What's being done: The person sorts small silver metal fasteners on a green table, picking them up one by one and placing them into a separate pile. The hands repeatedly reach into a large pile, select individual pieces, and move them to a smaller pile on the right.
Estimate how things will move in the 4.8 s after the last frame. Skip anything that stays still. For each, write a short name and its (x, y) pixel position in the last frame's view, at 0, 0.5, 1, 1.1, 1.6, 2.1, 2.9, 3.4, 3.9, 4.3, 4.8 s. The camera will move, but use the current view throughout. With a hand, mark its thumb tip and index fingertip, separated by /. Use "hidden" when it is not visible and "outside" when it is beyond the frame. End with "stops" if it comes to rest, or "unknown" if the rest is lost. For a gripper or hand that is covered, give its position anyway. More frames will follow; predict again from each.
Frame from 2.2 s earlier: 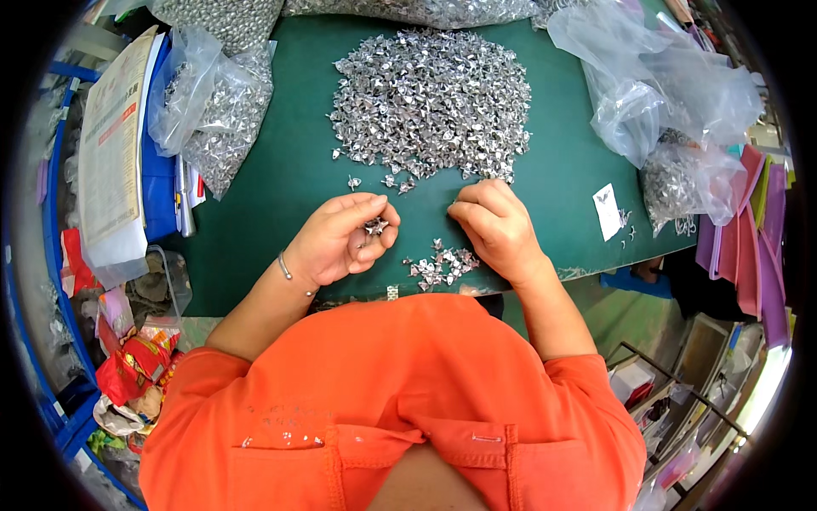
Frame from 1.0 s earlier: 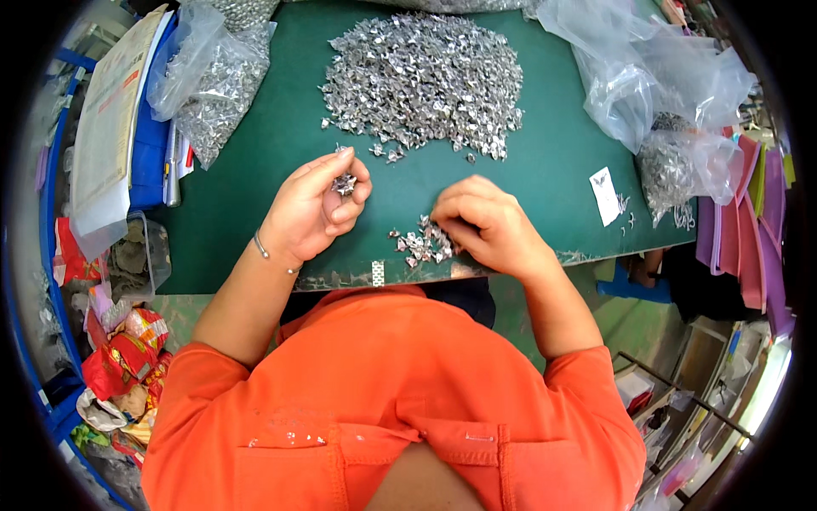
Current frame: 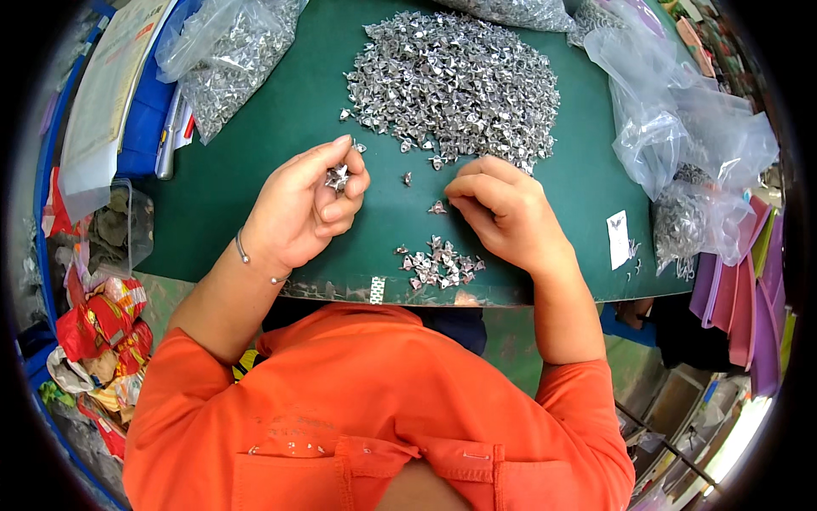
handful of silver fasteners: (337, 178) (339, 180) (342, 176) (343, 177) (343, 176) (367, 204) (302, 151) stops
small silver fastener: (438, 207) (438, 207) (438, 207) (438, 207) (438, 207) (403, 186) hidden hidden hidden hidden hidden
small silver fastener: (359, 147) (359, 147) (359, 147) (359, 147) (359, 147) (359, 147) (359, 147) (359, 147) (376, 183) hidden hidden
left hand: (335, 137)/(355, 162) (337, 140)/(353, 166) (343, 138)/(357, 162) (342, 139)/(357, 163) (344, 139)/(359, 164) (374, 163)/(396, 194) (292, 114)/(310, 124) stops
right hand: (460, 202)/(453, 190) (464, 207)/(461, 201) (472, 193)/(467, 191) (476, 206)/(470, 204) (473, 224)/(470, 214) (422, 193)/(417, 188) (421, 197)/(408, 187) (429, 236)/(417, 226) (405, 192)/(382, 181) (414, 189)/(397, 175) (429, 217)/(410, 202)

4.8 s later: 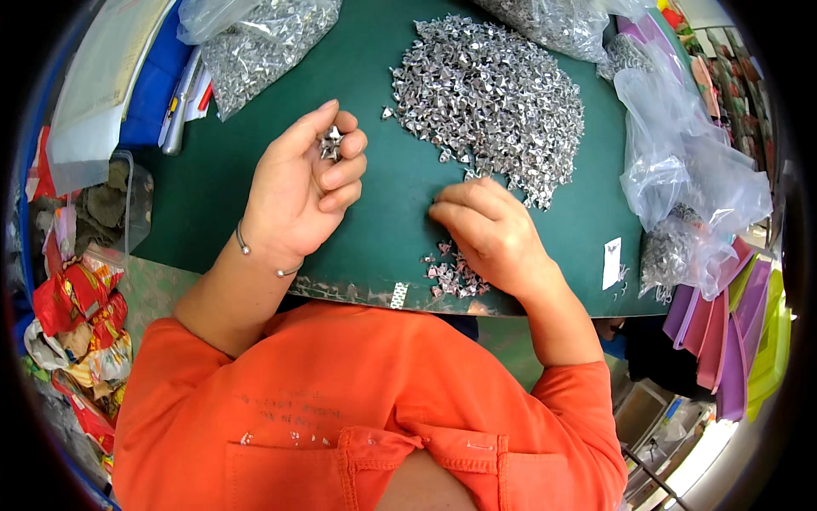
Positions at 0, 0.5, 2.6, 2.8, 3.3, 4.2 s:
handful of silver fasteners: (331, 143) (326, 145) hidden (405, 189) stops
small silver fastener: hidden hidden (505, 204) (507, 204) (465, 237) (465, 237)
right hand: (451, 226)/(438, 211) (513, 192)/(504, 171) (530, 214)/(524, 190) (517, 217)/(518, 207) (523, 229)/(526, 220) (517, 233)/(528, 223)

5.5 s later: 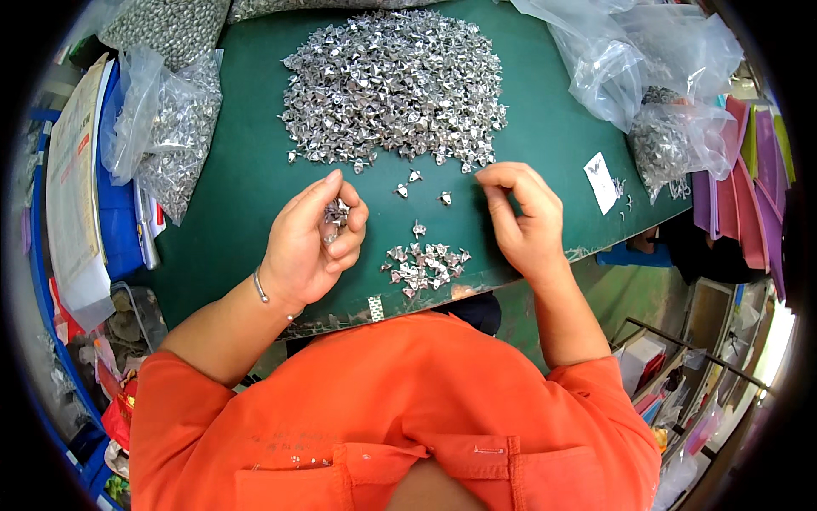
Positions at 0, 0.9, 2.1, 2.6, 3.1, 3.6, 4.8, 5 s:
small silver fastener: (415, 176) (415, 176) hidden (437, 217) hidden hidden hidden hidden
right hand: (484, 190)/(483, 179) (444, 216)/(436, 207) (411, 198)/(408, 188) (472, 224)/(444, 216) (501, 181)/(496, 167) (482, 213)/(482, 206) (482, 205)/(482, 198) (490, 216)/(488, 212)

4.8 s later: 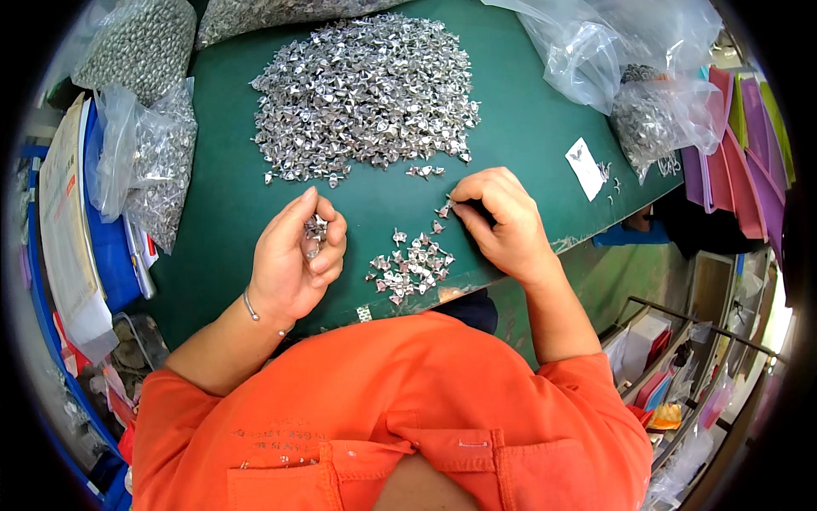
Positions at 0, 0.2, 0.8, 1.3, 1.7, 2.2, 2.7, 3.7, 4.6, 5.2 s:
left hand: (302, 190)/(323, 211) (302, 188)/(323, 211) (302, 187)/(323, 210) (303, 187)/(324, 210) (304, 188)/(325, 210) (307, 187)/(329, 208) (319, 178)/(335, 202) (291, 176)/(293, 165) (351, 215)/(350, 209) (343, 218)/(343, 209)
right hand: (463, 205)/(461, 197) (472, 214)/(469, 211) (445, 179)/(440, 172) (447, 195)/(452, 190) (471, 188)/(469, 181) (479, 175)/(479, 166) (422, 183)/(422, 175) (483, 167)/(477, 159) (434, 178)/(422, 169) (450, 201)/(448, 196)

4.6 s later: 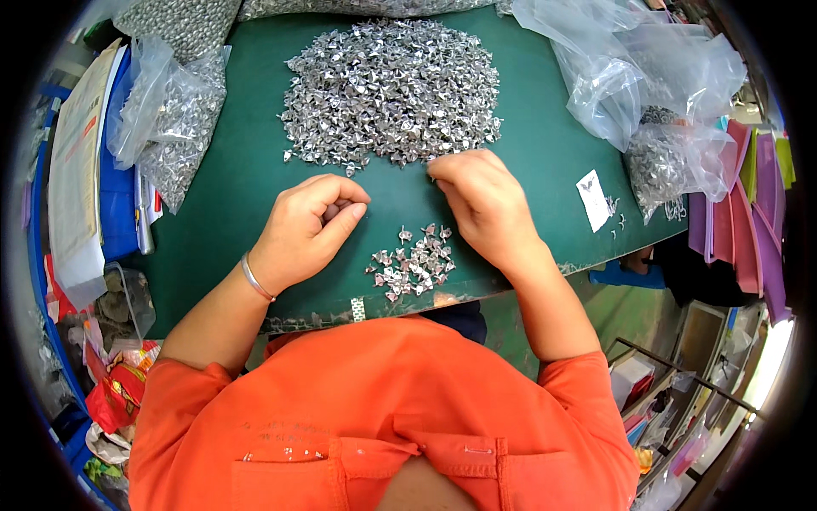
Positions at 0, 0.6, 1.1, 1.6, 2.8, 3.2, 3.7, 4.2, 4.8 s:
left hand: (360, 208)/(361, 201) (352, 209)/(354, 201) (351, 207)/(354, 202) (356, 211)/(360, 202) (391, 268)/(397, 218) (393, 212)/(404, 181) (419, 97)/(423, 76) (423, 214)/(420, 198) (374, 198)/(386, 182)
right hand: (447, 185)/(438, 174) (459, 210)/(458, 204) (509, 183)/(505, 166) (477, 228)/(474, 220) (480, 219)/(470, 200) (478, 191)/(460, 168) (478, 195)/(475, 183) (453, 248)/(450, 248) (479, 215)/(471, 206)

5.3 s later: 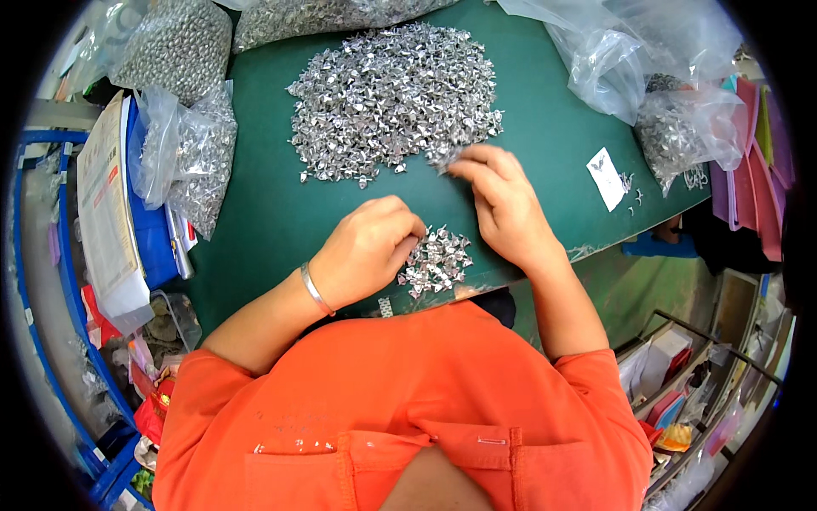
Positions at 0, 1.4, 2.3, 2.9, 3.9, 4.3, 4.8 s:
small silver fastener: hidden hidden (426, 176) (425, 190) (416, 210) (414, 226) hidden
left hand: (411, 237)/(418, 232) (430, 205)/(430, 191) (414, 181)/(418, 171) (408, 188)/(416, 183) (407, 202)/(413, 197) (406, 223)/(410, 222) (349, 182)/(351, 173)
right hand: (479, 183)/(460, 163) (461, 198)/(462, 188) (474, 194)/(474, 183) (490, 186)/(488, 179) (459, 204)/(453, 194) (455, 224)/(454, 214) (439, 203)/(431, 198)

